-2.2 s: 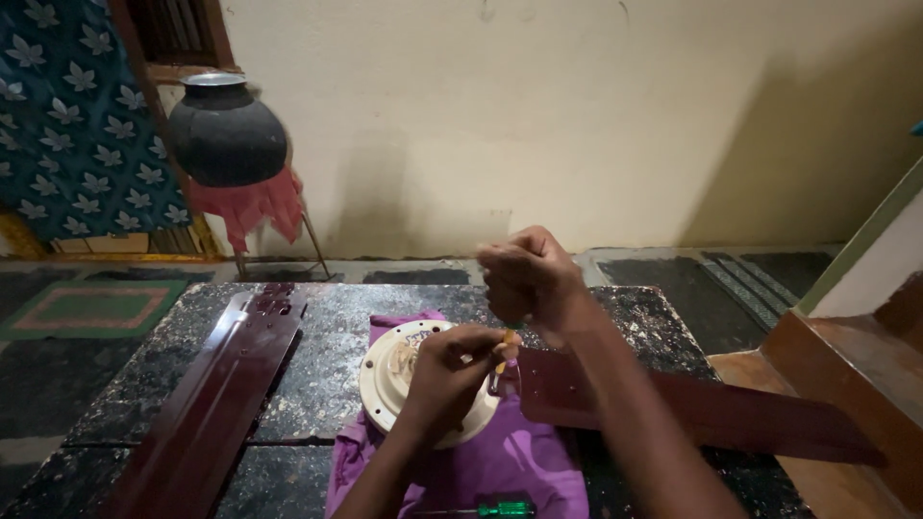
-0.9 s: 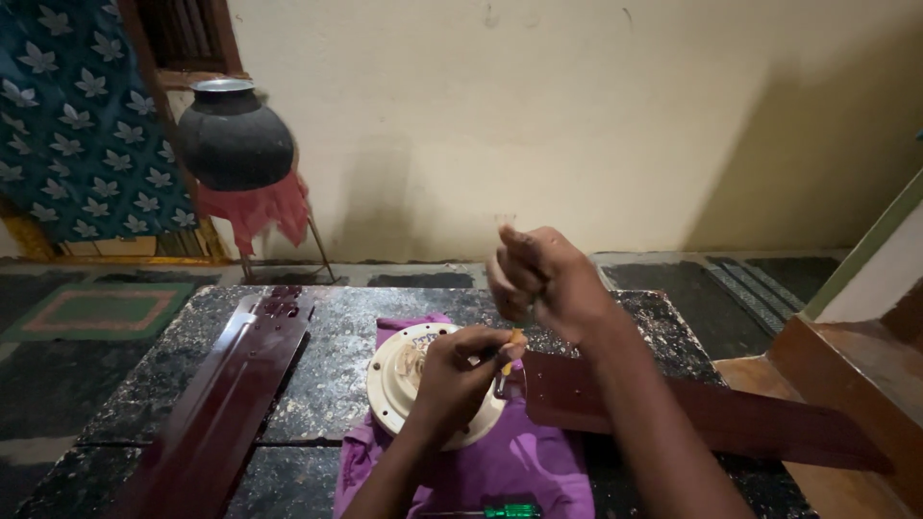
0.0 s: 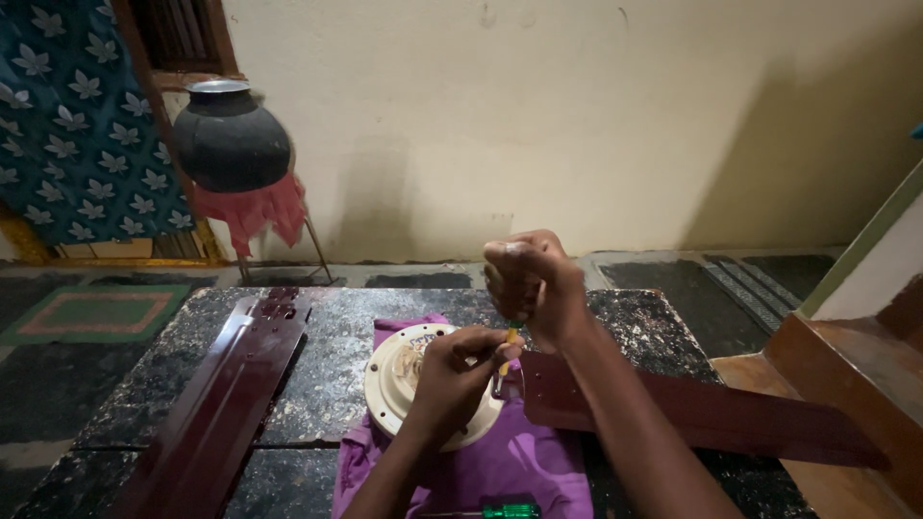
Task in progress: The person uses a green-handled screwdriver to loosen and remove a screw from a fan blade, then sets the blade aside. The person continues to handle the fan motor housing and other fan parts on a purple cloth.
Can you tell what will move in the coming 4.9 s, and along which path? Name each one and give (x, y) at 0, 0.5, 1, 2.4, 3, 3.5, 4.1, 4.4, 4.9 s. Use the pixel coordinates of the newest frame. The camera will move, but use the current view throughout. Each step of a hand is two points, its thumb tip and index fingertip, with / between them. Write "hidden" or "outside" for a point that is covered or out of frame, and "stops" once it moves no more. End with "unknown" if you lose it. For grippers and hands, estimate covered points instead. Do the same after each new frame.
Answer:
right hand: (497, 249)/(524, 281) (482, 241)/(522, 281) (484, 239)/(503, 279) (506, 244)/(544, 284) (508, 252)/(547, 280) (529, 264)/(557, 283) (516, 204)/(535, 269) (523, 220)/(551, 278) (552, 207)/(540, 264)

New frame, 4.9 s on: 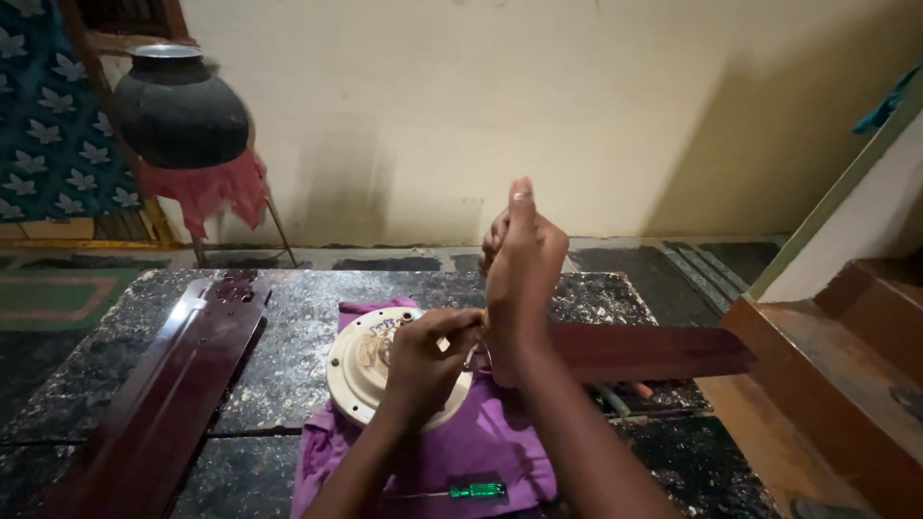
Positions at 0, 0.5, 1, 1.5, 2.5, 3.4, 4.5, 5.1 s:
large green-handled screwdriver with yellow shaft: (483, 317) (485, 299) (492, 310) (484, 310) (492, 299) (490, 299) (486, 281) (485, 293)
maroon fan blade: (626, 352) (626, 352) (626, 352) (626, 352) (626, 352) (626, 352) (654, 376) (673, 426)
right hand: (520, 186)/(507, 244) (489, 192)/(501, 240) (488, 214)/(512, 257) (478, 218)/(486, 231) (488, 207)/(503, 246) (494, 207)/(496, 234) (519, 364)/(523, 330) (524, 355)/(530, 342)

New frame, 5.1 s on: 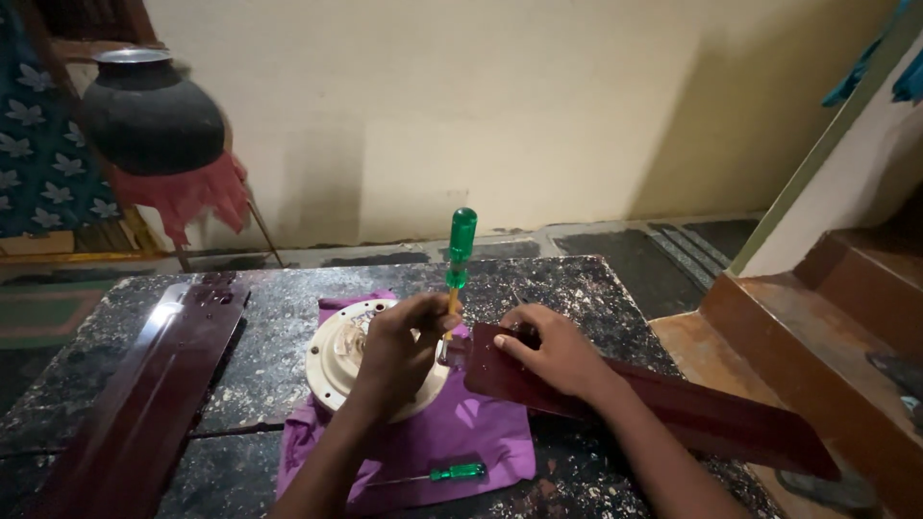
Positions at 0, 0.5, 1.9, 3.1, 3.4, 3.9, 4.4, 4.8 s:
right hand: (500, 342)/(506, 329) (463, 344)/(463, 319) (448, 346)/(447, 339) (449, 340)/(453, 330) (452, 335)/(448, 322) (446, 343)/(443, 322) (449, 337)/(454, 327) (449, 335)/(445, 327)

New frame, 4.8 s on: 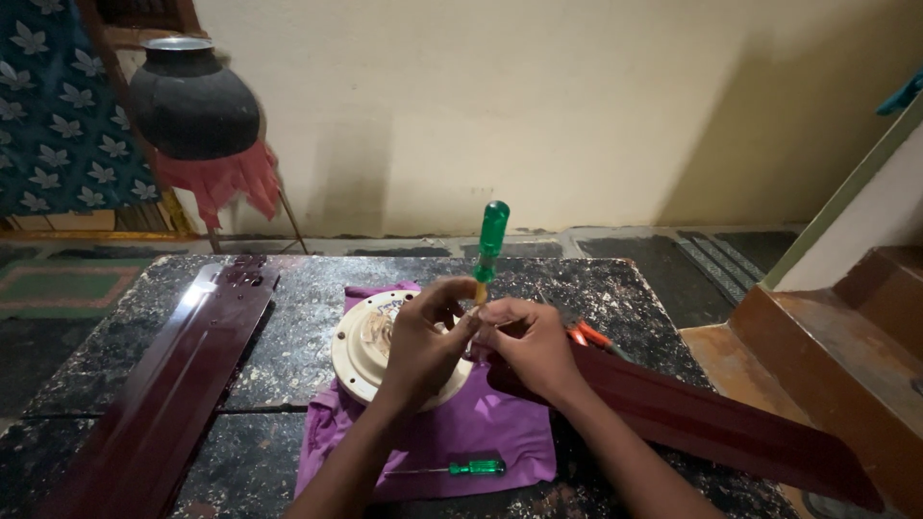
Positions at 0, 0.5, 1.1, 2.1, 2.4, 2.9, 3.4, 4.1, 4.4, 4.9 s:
maroon fan blade: (669, 412) (669, 412) (669, 412) (669, 412) (669, 412) (669, 412) (669, 412) (669, 412) (669, 412) (650, 403)
right hand: (478, 328)/(475, 320) (484, 324)/(472, 318) (475, 328)/(483, 326) (481, 322)/(478, 318) (481, 323)/(475, 311) (475, 328)/(480, 317) (481, 323)/(480, 313) (614, 247)/(593, 259) (568, 270)/(561, 285) (544, 333)/(554, 332)

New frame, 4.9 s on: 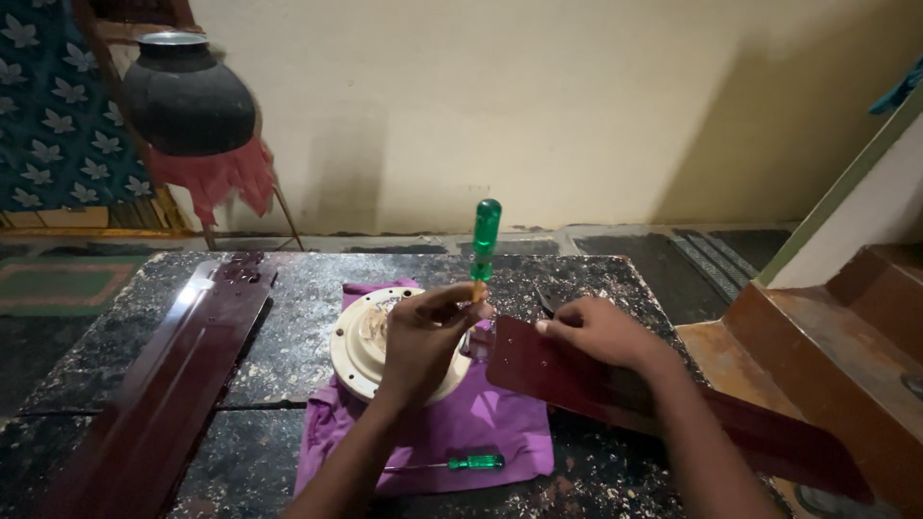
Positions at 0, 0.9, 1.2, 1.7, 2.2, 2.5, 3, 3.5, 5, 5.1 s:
right hand: (543, 330)/(553, 329) (558, 324)/(551, 315) (558, 323)/(550, 317) (559, 324)/(549, 319) (556, 324)/(547, 318) (556, 326)/(546, 321) (555, 328)/(545, 323) (553, 331)/(546, 327) (481, 338)/(488, 336) (479, 341)/(485, 338)

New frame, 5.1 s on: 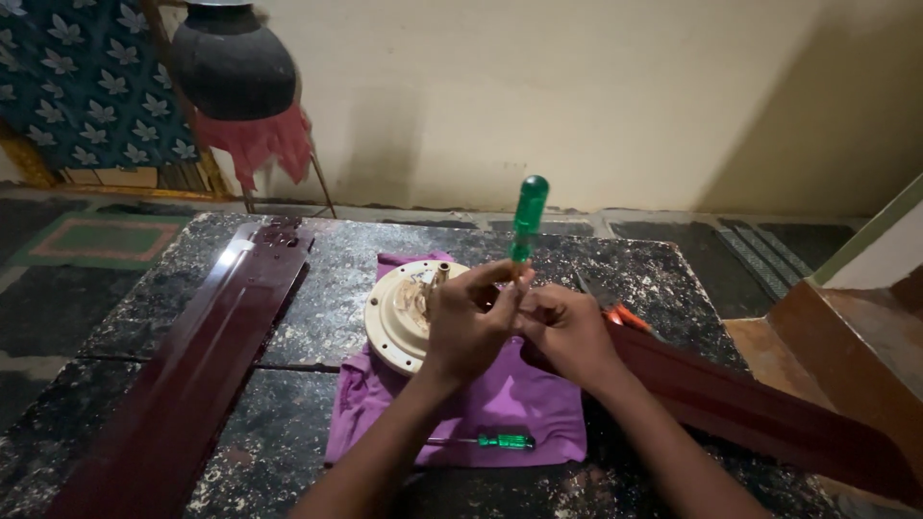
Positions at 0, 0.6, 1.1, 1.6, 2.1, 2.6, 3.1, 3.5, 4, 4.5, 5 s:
large green-handled screwdriver with yellow shaft: (521, 257) (514, 249) (519, 255) (516, 255) (462, 225) (381, 222) (384, 223) (356, 236) (357, 229) stops
maroon fan blade: (702, 395) (702, 395) (702, 395) (702, 395) (702, 395) (702, 395) (702, 395) (723, 408) (768, 405) (794, 417) (798, 428)
left hand: (517, 284)/(528, 267) (518, 279)/(519, 263) (518, 281)/(527, 268) (515, 281)/(518, 266) (490, 252)/(484, 234) (424, 230)/(423, 219) (426, 231)/(429, 223) (409, 226)/(406, 223) stops
right hand: (515, 321)/(522, 318) (510, 324)/(510, 311) (506, 321)/(510, 314) (510, 336)/(511, 315) (509, 322)/(507, 306) (507, 394)/(501, 381) (500, 413)/(499, 400) (551, 367)/(545, 285) (589, 344)/(578, 268) (639, 288)/(676, 248) (628, 300)/(676, 268)

